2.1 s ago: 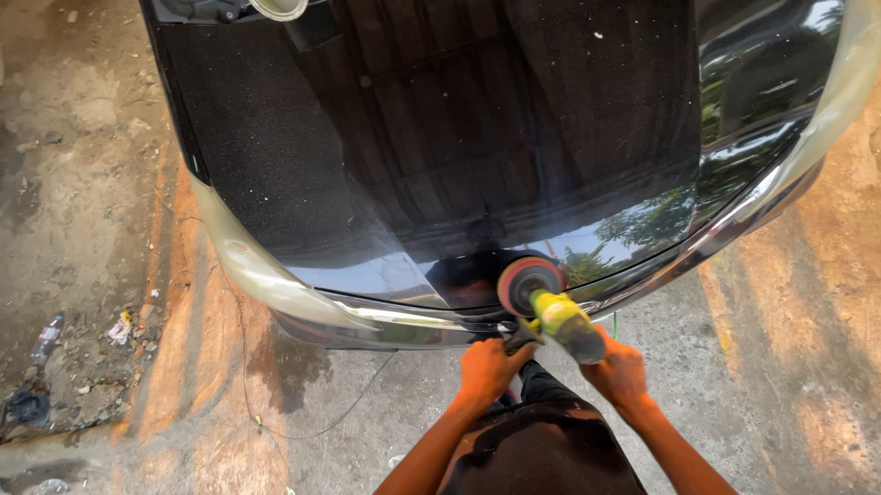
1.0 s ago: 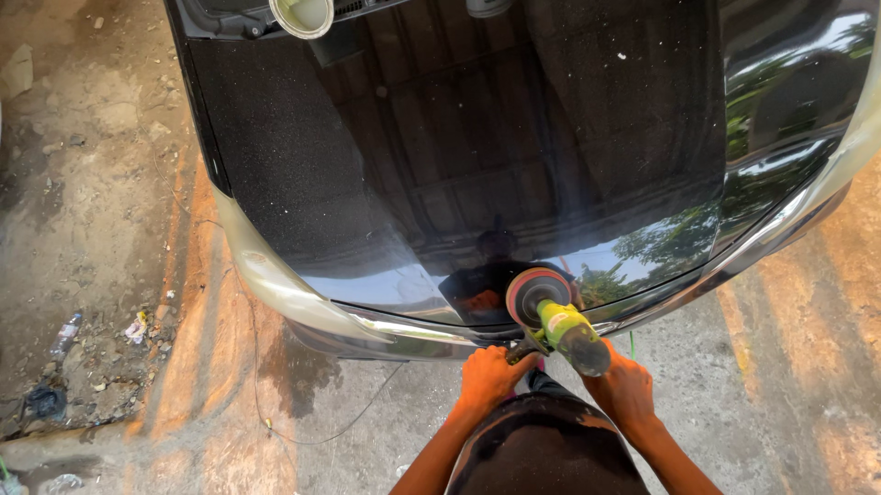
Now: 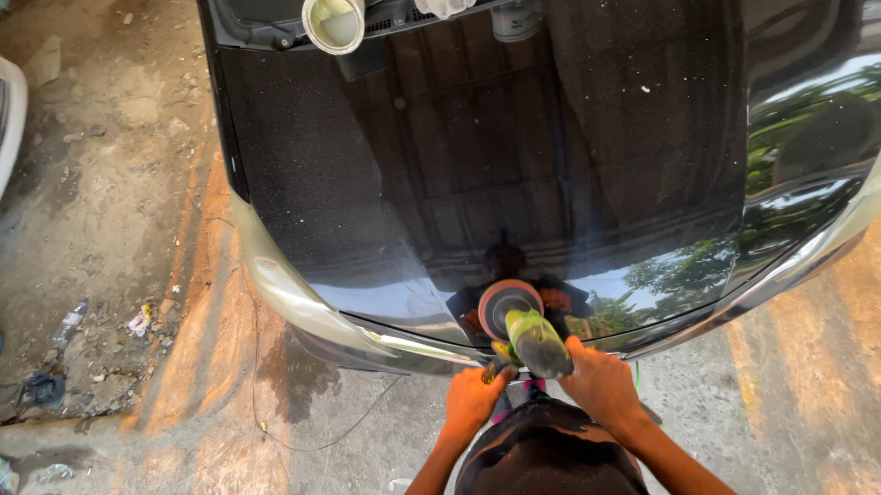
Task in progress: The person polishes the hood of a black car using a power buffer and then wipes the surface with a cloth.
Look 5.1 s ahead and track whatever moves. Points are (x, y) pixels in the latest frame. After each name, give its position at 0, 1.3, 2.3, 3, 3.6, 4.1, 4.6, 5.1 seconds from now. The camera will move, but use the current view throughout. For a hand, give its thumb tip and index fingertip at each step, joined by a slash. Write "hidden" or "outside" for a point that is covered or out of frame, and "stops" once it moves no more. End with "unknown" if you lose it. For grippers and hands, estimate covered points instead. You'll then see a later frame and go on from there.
green power buffer with orange pad: (529, 333) (560, 378) (579, 377) (585, 280) (506, 108) (453, 30) (395, 15) (366, 5)
left hand: (515, 371)/(496, 392) (535, 412)/(508, 418) (563, 418)/(529, 426) (576, 316)/(547, 344) (494, 143)/(473, 185) (444, 67)/(427, 109) (390, 50)/(382, 90) (360, 38)/(357, 78)
right hand: (558, 367)/(574, 353) (583, 413)/(593, 407) (599, 418)/(609, 408) (607, 310)/(627, 291) (520, 134)/(554, 122) (471, 59)/(494, 44) (418, 43)/(439, 27) (391, 34)/(413, 16)

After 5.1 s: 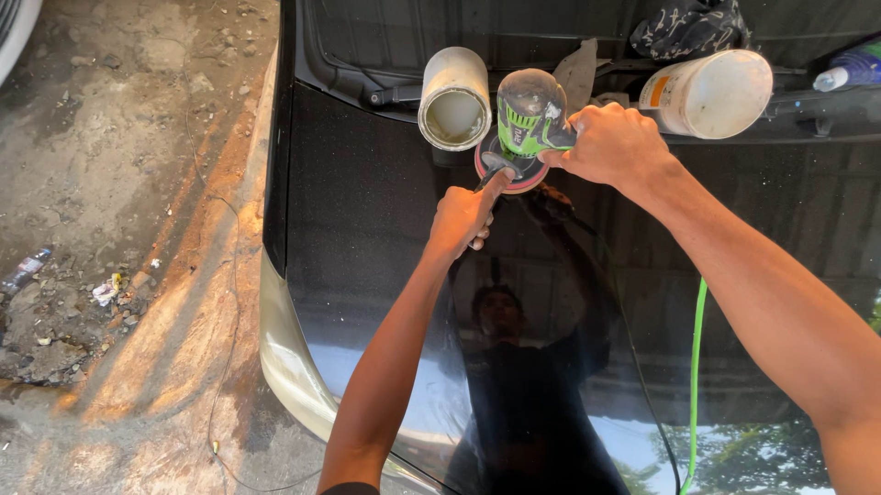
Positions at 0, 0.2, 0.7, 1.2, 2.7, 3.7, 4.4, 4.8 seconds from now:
green power buffer with orange pad: (527, 124) (529, 134) (583, 267) (604, 425) (509, 343) (466, 166) (504, 355) (512, 457)
left hand: (511, 171)/(486, 215) (514, 182)/(483, 227) (569, 318)/(531, 362) (590, 473)/outside (494, 392)/(462, 437) (447, 211)/(419, 256) (488, 404)/(458, 446) outside
right hand: (543, 163)/(576, 146) (548, 175)/(578, 156) (600, 303)/(628, 275) (628, 458)/(660, 439) (527, 382)/(560, 356) (480, 203)/(511, 180) (521, 396)/(557, 376) outside/(574, 475)

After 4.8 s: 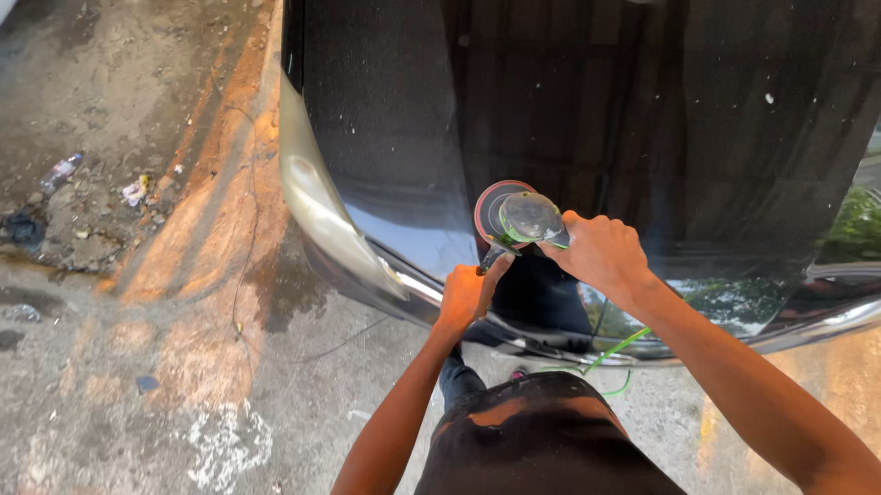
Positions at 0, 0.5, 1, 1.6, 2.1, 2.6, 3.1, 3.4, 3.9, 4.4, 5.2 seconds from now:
green power buffer with orange pad: (520, 220) (518, 327) (501, 314) (480, 69) outside (522, 91) (545, 269) (543, 349) (606, 371) (525, 365) (561, 359)
left hand: (509, 255)/(487, 299) (513, 368)/(499, 396) (495, 350)/(478, 384) (464, 106)/(440, 151) (458, 16)/(437, 60) (505, 127)/(475, 175) (532, 306)/(504, 340) (530, 388)/(508, 413) (578, 400)/(540, 399) (501, 392)/(472, 394) (531, 384)/(497, 383)
right hand: (540, 245)/(571, 233) (544, 362)/(569, 341) (523, 337)/(552, 326) (497, 100)/(520, 87) (491, 20)/(518, 10) (537, 122)/(560, 112) (570, 300)/(596, 286) (568, 388)/(590, 369) (613, 407)/(631, 396) (539, 400)/(550, 389) (567, 402)/(579, 381)

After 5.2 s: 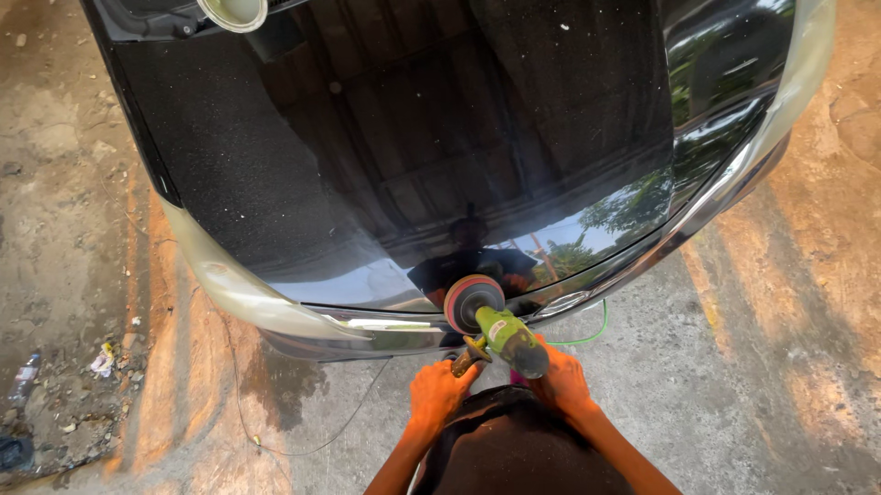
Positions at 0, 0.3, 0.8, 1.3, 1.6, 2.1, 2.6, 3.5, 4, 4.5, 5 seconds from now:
green power buffer with orange pad: (501, 330) (558, 308) (540, 310) (512, 316) (537, 313) (469, 329) (483, 297) (489, 301) (492, 304) (535, 323) (488, 344)
left hand: (481, 367)/(456, 382) (533, 343)/(497, 351) (516, 343)/(480, 346) (487, 348)/(452, 348) (512, 345)/(478, 347) (452, 367)/(428, 377) (466, 335)/(443, 358) (471, 340)/(448, 356) (473, 344)/(454, 353) (517, 363)/(488, 374) (473, 386)/(450, 397)
right hand: (526, 367)/(527, 343) (566, 346)/(576, 340) (547, 344)/(557, 340) (518, 350)/(535, 349) (544, 344)/(560, 335) (489, 360)/(504, 340) (498, 324)/(527, 304) (501, 332)/(521, 305) (505, 332)/(527, 318) (546, 354)/(563, 347) (516, 379)/(529, 360)

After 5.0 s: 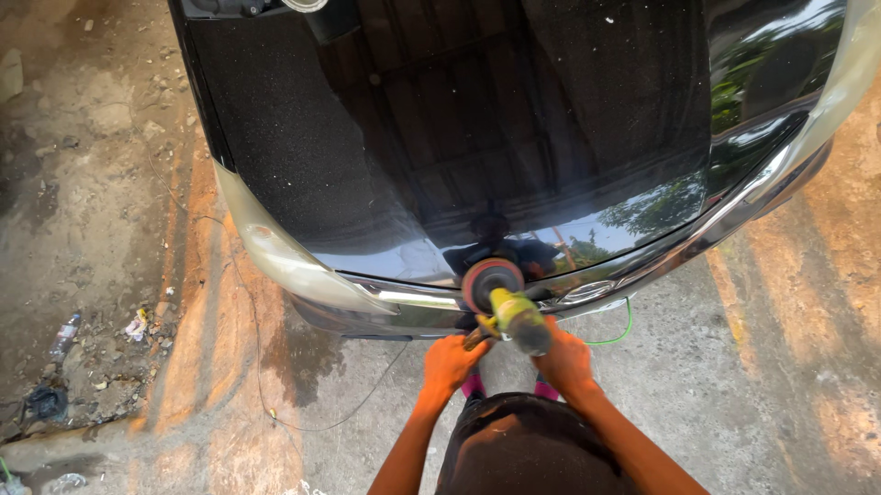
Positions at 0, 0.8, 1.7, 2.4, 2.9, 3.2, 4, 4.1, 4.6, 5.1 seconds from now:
green power buffer with orange pad: (509, 308) (611, 271) (532, 247) (345, 153) (253, 96) (227, 94) (226, 86) (226, 85) (237, 88) (237, 88)
left hand: (493, 343)/(470, 355) (587, 303)/(554, 314) (506, 280)/(476, 293) (357, 207)/(364, 199) (279, 117)/(280, 115) (254, 107)/(257, 105) (249, 93)/(267, 106) (258, 92)/(266, 108) (301, 89)/(243, 94) outside
right hand: (533, 345)/(547, 327) (617, 303)/(631, 303) (534, 290)/(538, 265) (350, 196)/(363, 156) (262, 128)/(275, 92) (240, 116)/(244, 84) (264, 117)/(264, 88) (274, 124)/(276, 94) (335, 89)/(347, 63) outside

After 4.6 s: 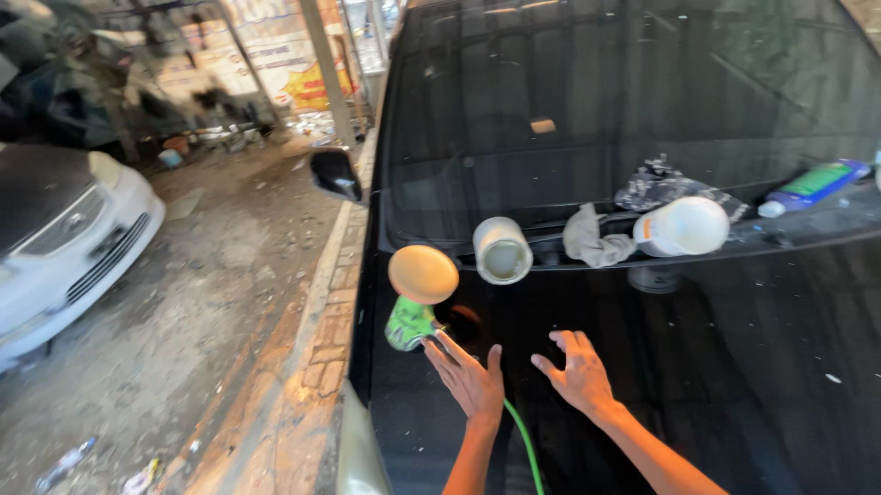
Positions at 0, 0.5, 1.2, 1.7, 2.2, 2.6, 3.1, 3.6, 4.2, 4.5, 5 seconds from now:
black and white patterned cloth: (670, 187) (670, 187) (663, 192) (755, 191) outside outside outside outside outside outside (668, 431)
left hand: (496, 346)/(438, 335) (651, 288)/(634, 250) (659, 198)/(653, 183) (748, 155)/(736, 160) (698, 451)/(676, 426) outside outside outside outside outside outside
right hand: (535, 359)/(553, 336) (713, 219)/(723, 216) (681, 203)/(682, 194) (800, 165)/(795, 153) (742, 475)/(774, 425) outside outside outside outside (846, 485)/outside (638, 453)/(625, 404)

